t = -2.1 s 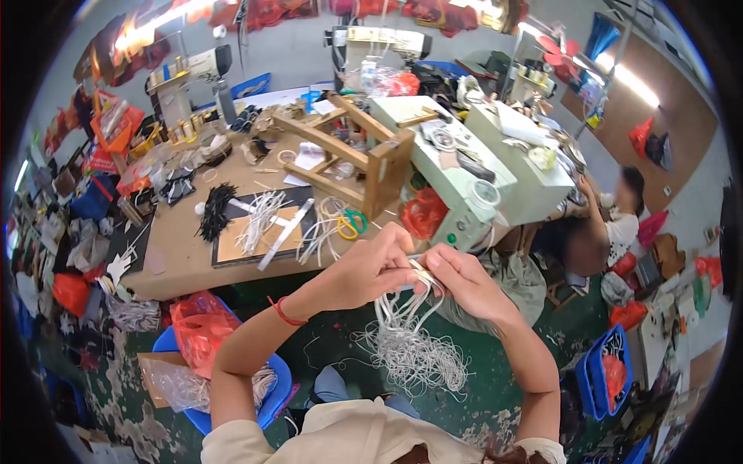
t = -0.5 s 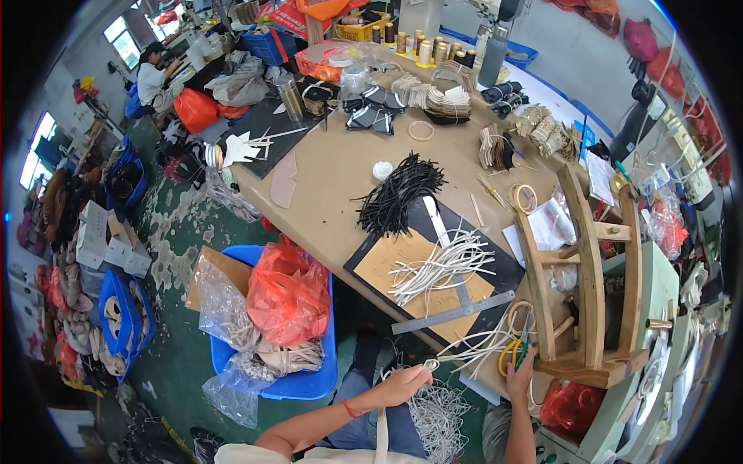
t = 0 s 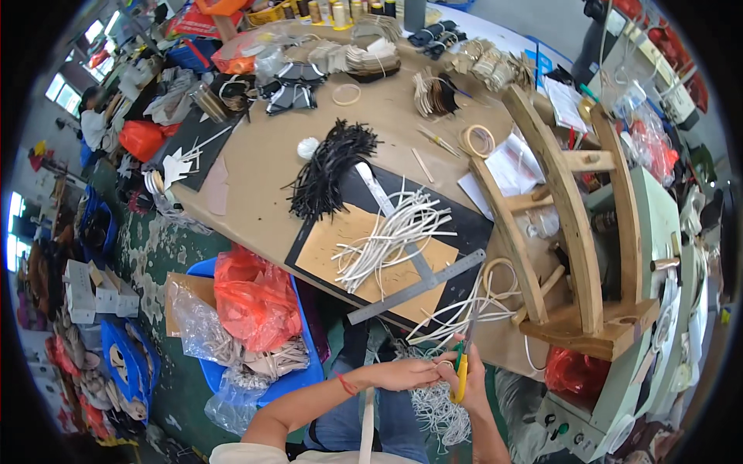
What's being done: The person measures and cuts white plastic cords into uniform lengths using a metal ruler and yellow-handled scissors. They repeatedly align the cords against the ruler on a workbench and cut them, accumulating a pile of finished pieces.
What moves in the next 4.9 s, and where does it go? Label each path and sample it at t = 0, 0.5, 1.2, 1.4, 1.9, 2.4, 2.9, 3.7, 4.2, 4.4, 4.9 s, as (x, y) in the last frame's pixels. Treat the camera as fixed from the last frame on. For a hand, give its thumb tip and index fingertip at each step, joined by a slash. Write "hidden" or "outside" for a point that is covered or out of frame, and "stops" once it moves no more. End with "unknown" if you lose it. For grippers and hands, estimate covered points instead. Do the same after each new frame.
yellow and green handled scissors: (463, 360) (469, 365) (440, 398) (431, 401) (428, 408) (419, 348) (410, 344) (483, 259) (483, 256) (482, 255) (478, 204)
bunch of long white cords: (437, 378) (432, 360) (418, 377) (412, 383) (402, 388) (389, 361) (389, 363) (405, 309) (402, 306) (400, 306) (386, 267)
left hand: (443, 373)/(438, 385) (428, 362)/(425, 369) (426, 374)/(426, 381) (421, 381)/(424, 389) (411, 386)/(413, 396) (387, 363)/(388, 331) (390, 369)/(392, 335) (347, 338)/(350, 346) (349, 330)/(349, 329) (349, 328)/(349, 327) (337, 302)/(339, 309)
right hand: (441, 366)/(457, 336) (447, 371)/(468, 349) (434, 410)/(441, 379) (435, 406)/(437, 385) (428, 408)/(436, 408) (404, 368)/(414, 339) (398, 363)/(403, 338) (476, 267)/(488, 253) (480, 266)/(490, 253) (480, 266)/(490, 253) (477, 213)/(489, 198)

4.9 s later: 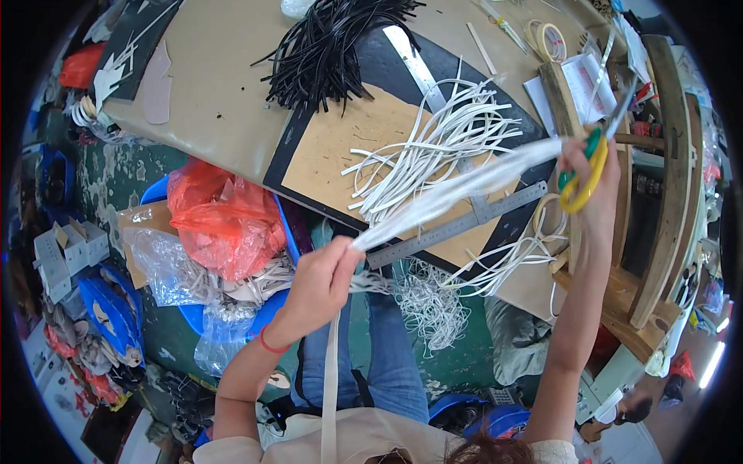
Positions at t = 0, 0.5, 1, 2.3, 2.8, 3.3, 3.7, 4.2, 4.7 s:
yellow and green handled scissors: (597, 151) (455, 294) (409, 264) (445, 317) (475, 350) (406, 325) (413, 328) (421, 369) (440, 352)
bunch of long white cords: (435, 200) (359, 213) (364, 220) (338, 320) (367, 336) (398, 325) (399, 352) (398, 351) (405, 349)
left hand: (355, 252)/(357, 258) (353, 219)/(360, 233) (359, 227)/(364, 242) (163, 297)/(177, 288) (258, 298)/(280, 292) (335, 331)/(356, 322) (341, 331)/(362, 331) (346, 315)/(363, 316) (350, 315)/(367, 316)
right hand: (568, 147)/(581, 130) (435, 306)/(445, 261) (390, 284)/(398, 252) (446, 317)/(451, 297) (476, 345)/(486, 328) (379, 315)/(403, 288) (400, 327)/(415, 303) (397, 364)/(410, 337) (426, 352)/(445, 331)

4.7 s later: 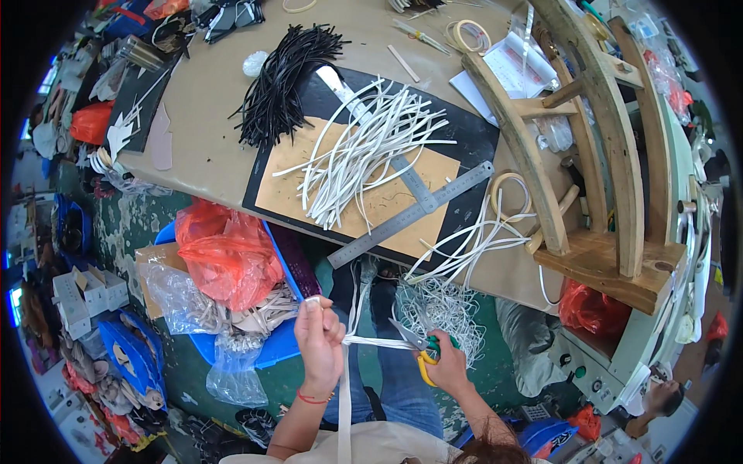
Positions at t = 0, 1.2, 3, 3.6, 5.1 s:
yellow and green handled scissors: (421, 351) (476, 365) (508, 222) stops
bunch of long white cords: (371, 341) (447, 339) (446, 304) stops
bundle of short white cord pieces: (366, 151) (366, 151) (344, 161) (331, 166) (332, 163)
left hand: (310, 304)/(326, 305) (460, 334)/(466, 329) (350, 184)/(354, 176) (337, 187)/(339, 178) (333, 192)/(336, 180)
right hand: (412, 356)/(430, 334) (459, 363)/(465, 347) (369, 179)/(366, 185) (356, 187)/(361, 184) (350, 185)/(349, 190)

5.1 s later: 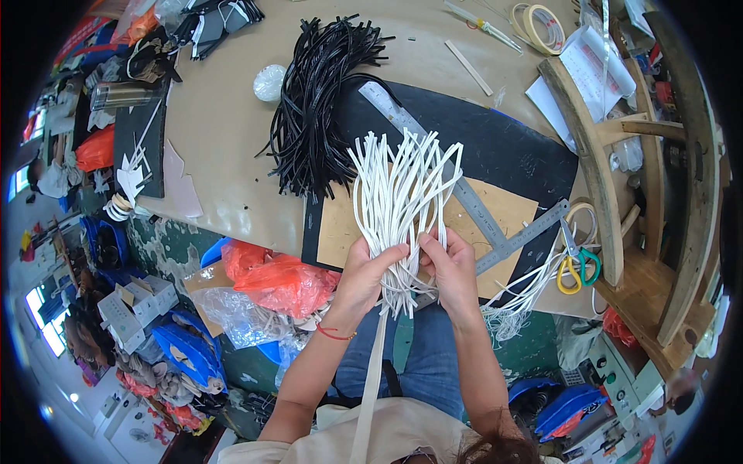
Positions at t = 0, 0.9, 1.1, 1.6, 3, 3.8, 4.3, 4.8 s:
left hand: (405, 248)/(404, 226) (400, 247)/(397, 228) (400, 247)/(396, 230) (398, 247)/(399, 229) (391, 239)/(390, 218) (387, 238)/(389, 225) (386, 237)/(388, 225) (385, 231)/(387, 214)
right hand: (423, 237)/(421, 239) (417, 229)/(409, 233) (413, 235)/(405, 238) (415, 227)/(406, 228) (409, 220)/(403, 221) (402, 213)/(395, 209) (400, 215)/(392, 213) (394, 208)/(393, 208)

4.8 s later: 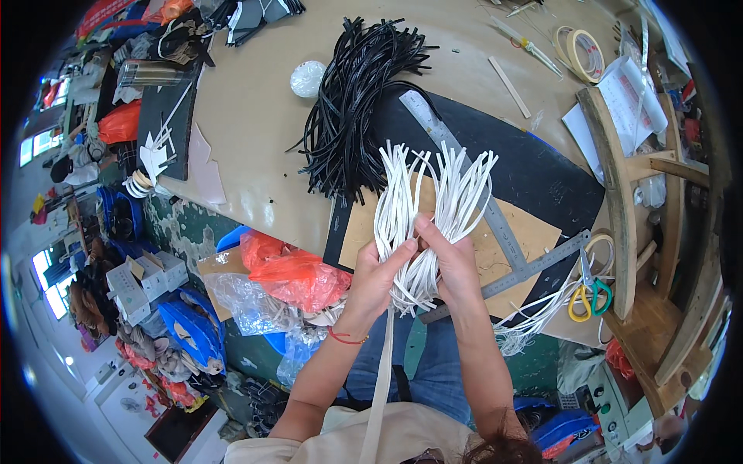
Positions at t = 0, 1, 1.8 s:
left hand: (411, 242)/(414, 225) (400, 234)/(408, 224) (393, 234)/(399, 222)
right hand: (423, 221)/(421, 221) (424, 212)/(420, 203) (412, 217)/(410, 211)

